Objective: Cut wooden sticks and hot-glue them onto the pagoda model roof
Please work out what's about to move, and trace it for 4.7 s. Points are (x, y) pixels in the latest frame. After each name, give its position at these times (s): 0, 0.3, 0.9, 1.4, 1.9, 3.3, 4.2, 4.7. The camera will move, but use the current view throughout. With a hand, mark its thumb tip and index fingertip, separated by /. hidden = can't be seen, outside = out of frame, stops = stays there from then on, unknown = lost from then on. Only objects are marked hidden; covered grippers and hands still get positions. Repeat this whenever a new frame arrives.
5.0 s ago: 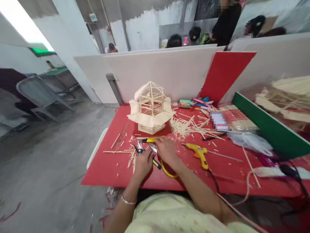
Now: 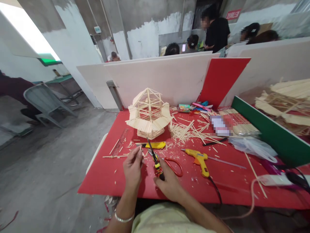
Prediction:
black and yellow snips: (156, 163) (155, 161) (158, 158) (157, 157) (158, 157) (160, 158) (145, 159) (147, 160)
wooden stick: (141, 148) (144, 149) (147, 148) (146, 149) (145, 150) (144, 152) (134, 148) (165, 154)
left hand: (142, 153)/(140, 147) (146, 153)/(145, 148) (149, 152)/(147, 148) (148, 152)/(147, 149) (149, 153)/(148, 149) (145, 154)/(146, 152) (136, 150)/(135, 147) (159, 160)/(159, 164)
right hand: (157, 178)/(154, 160) (159, 175)/(156, 154) (163, 170)/(162, 151) (162, 171)/(161, 152) (163, 171)/(163, 150) (162, 169)/(160, 156) (144, 166)/(146, 152) (176, 149)/(172, 144)

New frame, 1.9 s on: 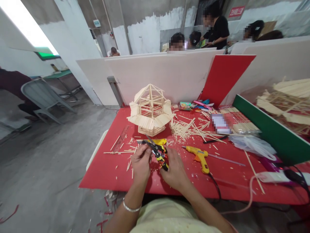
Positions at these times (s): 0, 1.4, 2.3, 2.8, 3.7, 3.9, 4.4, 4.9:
black and yellow snips: (158, 153) (160, 154) (146, 155) stops
wooden stick: (147, 146) (145, 148) (136, 144) (167, 150) (140, 108) (141, 105) (142, 103) (144, 96)
yellow hot glue gun: (200, 155) (200, 155) (200, 155) (200, 155) (200, 155) (204, 152) (196, 71) (171, 69)
left hand: (151, 149)/(150, 145) (146, 150)/(148, 148) (138, 146)/(137, 142) (161, 156)/(161, 160) (141, 110)/(141, 113) (143, 106)/(142, 109) (143, 105)/(143, 107) (141, 102)/(142, 104)
right hand: (164, 166)/(165, 147) (164, 165)/(162, 152) (146, 161)/(147, 148) (179, 145)/(173, 140) (202, 162)/(204, 161) (205, 159)/(204, 156) (181, 86)/(198, 82) (169, 80)/(181, 68)

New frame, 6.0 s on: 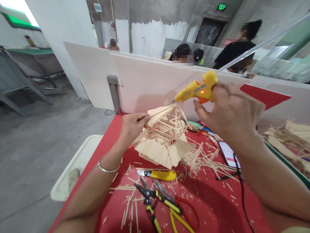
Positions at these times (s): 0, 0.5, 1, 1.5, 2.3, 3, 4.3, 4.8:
wooden stick: (159, 111) (159, 111) (159, 112) (160, 112) (158, 109) (158, 130) (161, 128) (163, 126)
yellow hot glue gun: (199, 89) (197, 90) (196, 90) (200, 91) (211, 88) (206, 114) (196, 116) (196, 115)
left hand: (149, 117)/(151, 117) (147, 118)/(151, 117) (147, 119)/(151, 117) (147, 119)/(151, 117) (146, 119)/(149, 120) (158, 143)/(155, 138) (161, 140)/(158, 138) (163, 140)/(160, 137)
right hand: (200, 102)/(213, 86) (195, 103)/(211, 89) (196, 102)/(209, 89) (200, 102)/(210, 87) (208, 103)/(221, 84) (203, 124)/(214, 107) (199, 124)/(203, 110) (200, 124)/(204, 112)

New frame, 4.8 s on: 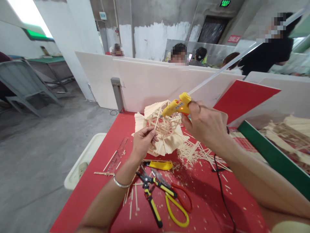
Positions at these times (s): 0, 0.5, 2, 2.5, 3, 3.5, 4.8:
wooden stick: (157, 118) (160, 118) (162, 114) stops
yellow hot glue gun: (179, 106) (185, 101) (192, 92) stops
left hand: (157, 130)/(156, 129) (158, 130)/(157, 129) (159, 125)/(158, 125) (160, 124)/(158, 124) (160, 124)/(158, 126) (158, 124)/(157, 127) (154, 122)/(155, 126)
right hand: (186, 115)/(190, 105) (190, 110)/(198, 99) (196, 102)/(205, 87) (196, 102)/(204, 87) (195, 102)/(203, 90) (195, 103)/(204, 90) (195, 104)/(202, 92)

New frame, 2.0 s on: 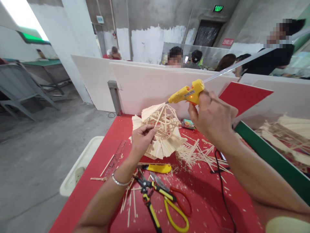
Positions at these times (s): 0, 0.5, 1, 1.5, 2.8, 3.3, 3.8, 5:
left hand: (156, 128)/(155, 128) (157, 127)/(156, 127) (157, 127)/(156, 129) (156, 127)/(154, 130) (151, 125)/(153, 129) (155, 129)/(153, 130) (150, 125)/(153, 129) (155, 126)/(155, 130)

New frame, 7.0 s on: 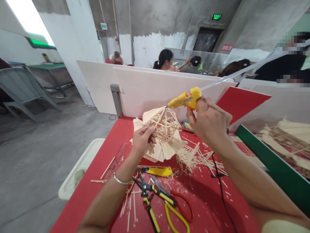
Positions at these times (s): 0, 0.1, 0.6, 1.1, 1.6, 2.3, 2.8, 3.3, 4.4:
wooden stick: (159, 119) (159, 119) (160, 118) (160, 119) (159, 119) (158, 120) (157, 122) (143, 138) (142, 181)
yellow hot glue gun: (187, 99) (187, 99) (187, 99) (187, 99) (188, 99) (189, 100) (191, 106) (209, 124) (196, 179)
left hand: (156, 127)/(155, 133) (156, 127)/(155, 132) (157, 128)/(155, 130) (157, 128)/(155, 130) (155, 126)/(156, 131) (152, 126)/(155, 132) (150, 129)/(153, 130) (142, 139)/(146, 138) (147, 179)/(148, 178)
right hand: (191, 109)/(197, 98) (191, 110)/(197, 99) (191, 111)/(197, 99) (191, 111)/(197, 99) (192, 109)/(198, 98) (192, 110)/(198, 99) (187, 117)/(201, 107) (206, 138)/(219, 129) (200, 193)/(202, 185)

